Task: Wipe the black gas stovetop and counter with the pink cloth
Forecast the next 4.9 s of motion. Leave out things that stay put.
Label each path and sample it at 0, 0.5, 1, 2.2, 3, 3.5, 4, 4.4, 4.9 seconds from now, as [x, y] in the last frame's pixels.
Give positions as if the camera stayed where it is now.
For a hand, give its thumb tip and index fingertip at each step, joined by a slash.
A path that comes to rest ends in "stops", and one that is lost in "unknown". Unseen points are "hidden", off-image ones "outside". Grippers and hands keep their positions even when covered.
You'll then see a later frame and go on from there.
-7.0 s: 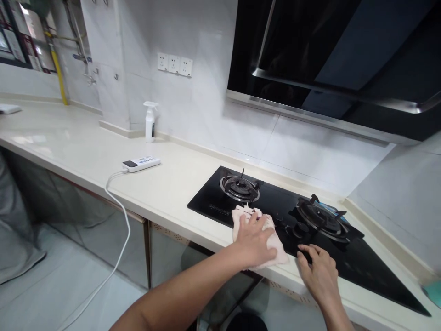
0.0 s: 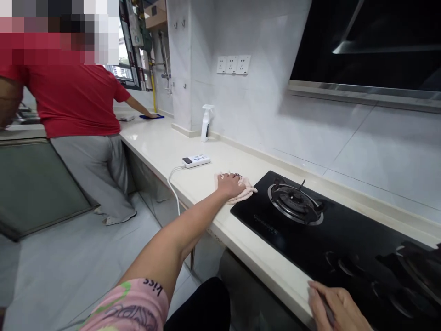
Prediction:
pink cloth: [236, 188] [230, 209] [247, 195] [301, 257] [230, 214] [212, 201] [254, 249] [315, 296] [292, 259]
left hand: [245, 184]/[240, 180] [242, 206]/[236, 200] [260, 192]/[254, 183] [335, 285]/[325, 262] [241, 213]/[241, 206] [222, 201]/[221, 196] [271, 261]/[269, 244] outside/[342, 303] [312, 261]/[303, 250]

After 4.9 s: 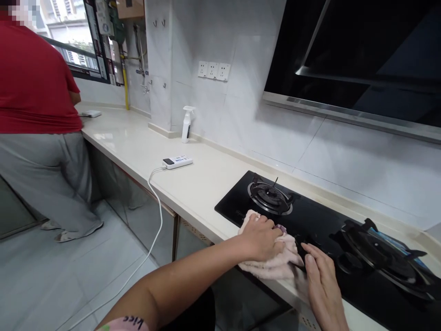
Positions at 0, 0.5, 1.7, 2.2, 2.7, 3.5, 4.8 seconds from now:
pink cloth: [270, 246] [257, 215] [234, 197] [237, 182] [226, 186] [210, 212] [254, 229]
left hand: [285, 246]/[278, 238] [269, 210]/[264, 204] [243, 190]/[238, 185] [244, 175]/[241, 174] [232, 178]/[228, 179] [215, 201]/[212, 201] [271, 231]/[266, 221]
right hand: [309, 259]/[301, 248] [298, 254]/[292, 246] unknown

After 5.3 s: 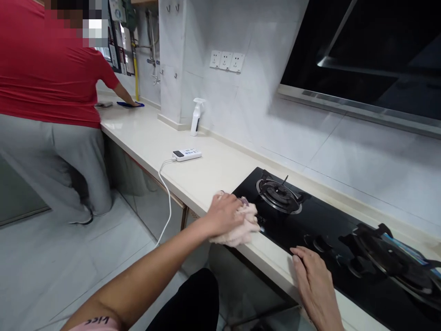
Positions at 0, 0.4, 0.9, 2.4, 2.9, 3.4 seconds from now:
pink cloth: [235, 220] [222, 210] [280, 258] [271, 260] [286, 269] [302, 279]
left hand: [242, 215]/[242, 210] [230, 203]/[229, 198] [301, 266]/[293, 248] [244, 206]/[242, 205] stops
right hand: [296, 260]/[290, 252] [296, 259]/[291, 250] [317, 265]/[311, 252] [266, 275]/[273, 255] unknown

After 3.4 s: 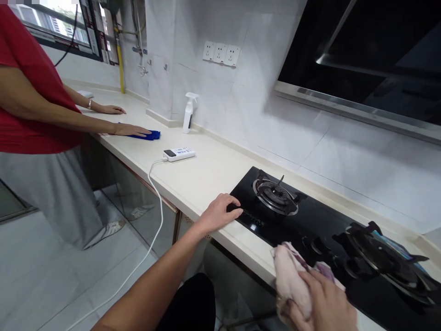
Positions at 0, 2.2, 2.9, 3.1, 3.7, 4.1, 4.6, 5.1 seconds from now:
pink cloth: [302, 283] [280, 271] [263, 217] [264, 205] [259, 226] [267, 232] [267, 216] [276, 246]
right hand: [286, 292]/[290, 269] [282, 281]/[278, 260] [260, 207]/[262, 204] [261, 195]/[265, 194] [257, 223]/[257, 214] [267, 223]/[267, 218] [264, 207]/[268, 204] [277, 242]/[275, 234]

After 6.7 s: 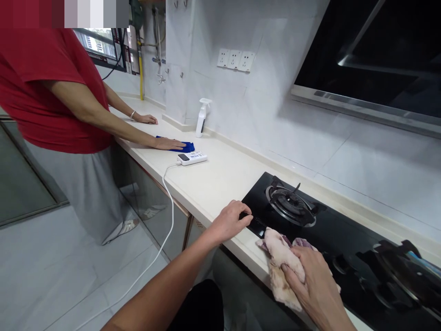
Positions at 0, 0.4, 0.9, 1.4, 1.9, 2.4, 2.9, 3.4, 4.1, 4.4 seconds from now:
pink cloth: [289, 267] [299, 277] [301, 257] [297, 251] [297, 264] [292, 246] [290, 254] [300, 275] [335, 289] [349, 294]
right hand: [286, 266]/[287, 254] [298, 275]/[299, 263] [295, 242]/[297, 239] [292, 241]/[296, 239] [292, 252]/[296, 251] [284, 232]/[289, 231] [286, 245]/[290, 243] [297, 271]/[300, 263] unknown

